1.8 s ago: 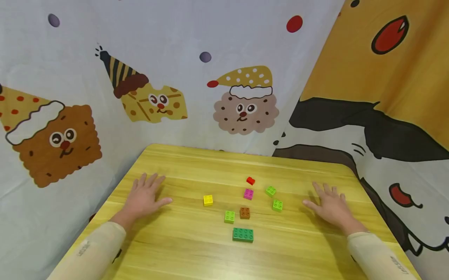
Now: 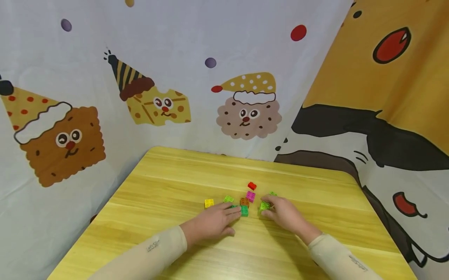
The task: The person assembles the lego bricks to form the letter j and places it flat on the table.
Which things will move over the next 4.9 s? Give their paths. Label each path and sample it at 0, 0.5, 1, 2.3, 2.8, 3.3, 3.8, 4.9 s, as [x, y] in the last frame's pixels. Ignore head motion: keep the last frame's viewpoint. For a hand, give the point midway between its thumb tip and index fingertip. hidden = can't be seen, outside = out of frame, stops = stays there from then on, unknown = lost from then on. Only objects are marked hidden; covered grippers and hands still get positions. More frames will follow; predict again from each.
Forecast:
lime green square brick: [265, 207] [253, 208] [249, 207] stops
right hand: [263, 207] [250, 209] [247, 209] [245, 214] stops

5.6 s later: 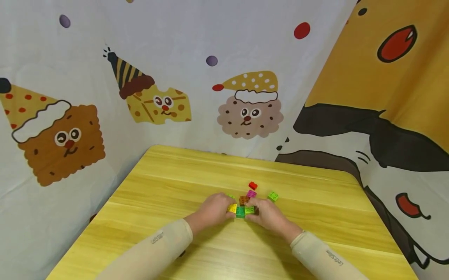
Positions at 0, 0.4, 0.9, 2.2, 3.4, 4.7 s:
right hand: [247, 215] [247, 215] [247, 214] [247, 214] [264, 199] [268, 195]

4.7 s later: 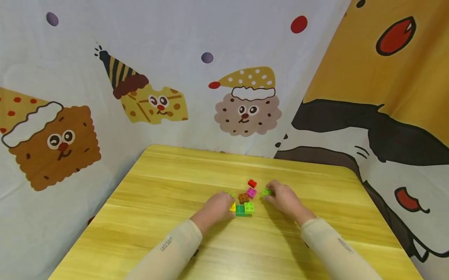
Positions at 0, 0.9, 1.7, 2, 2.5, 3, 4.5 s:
lime green square brick: [267, 193] [249, 203] [249, 206] stops
right hand: [267, 193] [247, 206] [248, 206] [248, 206] [248, 206] [248, 203] [249, 201]

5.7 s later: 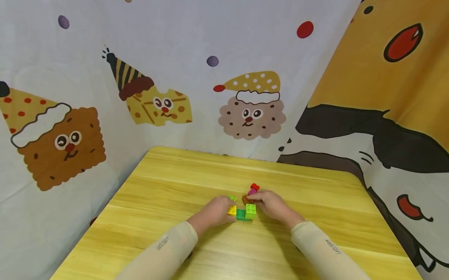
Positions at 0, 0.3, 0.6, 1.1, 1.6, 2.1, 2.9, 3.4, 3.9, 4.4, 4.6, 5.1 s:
brown square brick: [248, 199] [259, 202] [262, 205] [252, 202] [252, 205] [251, 206] stops
right hand: [253, 202] [261, 208] [262, 206] [251, 204] [249, 204] stops

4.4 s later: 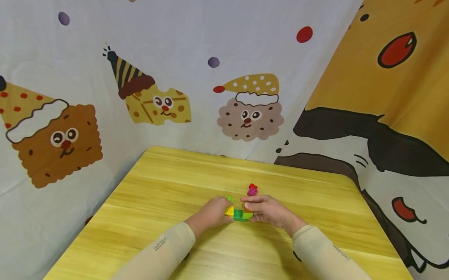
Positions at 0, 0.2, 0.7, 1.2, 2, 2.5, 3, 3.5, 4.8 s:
lime green square brick: [229, 199] [229, 199] [229, 199] [229, 199] [229, 199] [229, 199] [232, 198] [240, 199] [256, 202]
right hand: [245, 203] [245, 203] [245, 204] [245, 204] [246, 192] [231, 196] [234, 196] [239, 194] [252, 203]

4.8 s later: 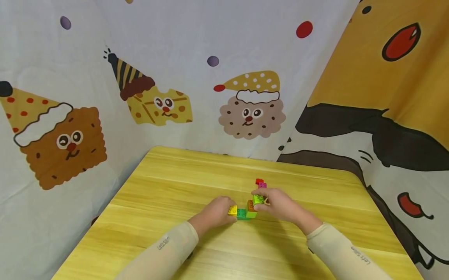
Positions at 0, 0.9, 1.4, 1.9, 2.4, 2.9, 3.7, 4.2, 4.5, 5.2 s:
magenta square brick: [262, 186] [262, 186] [262, 186] [262, 186] [262, 186] [262, 186] [266, 192] [267, 189] [258, 195] [256, 198]
right hand: [254, 201] [248, 204] [249, 206] [249, 209] [249, 210] [253, 201] [265, 197] [262, 188] [253, 197] [250, 199]

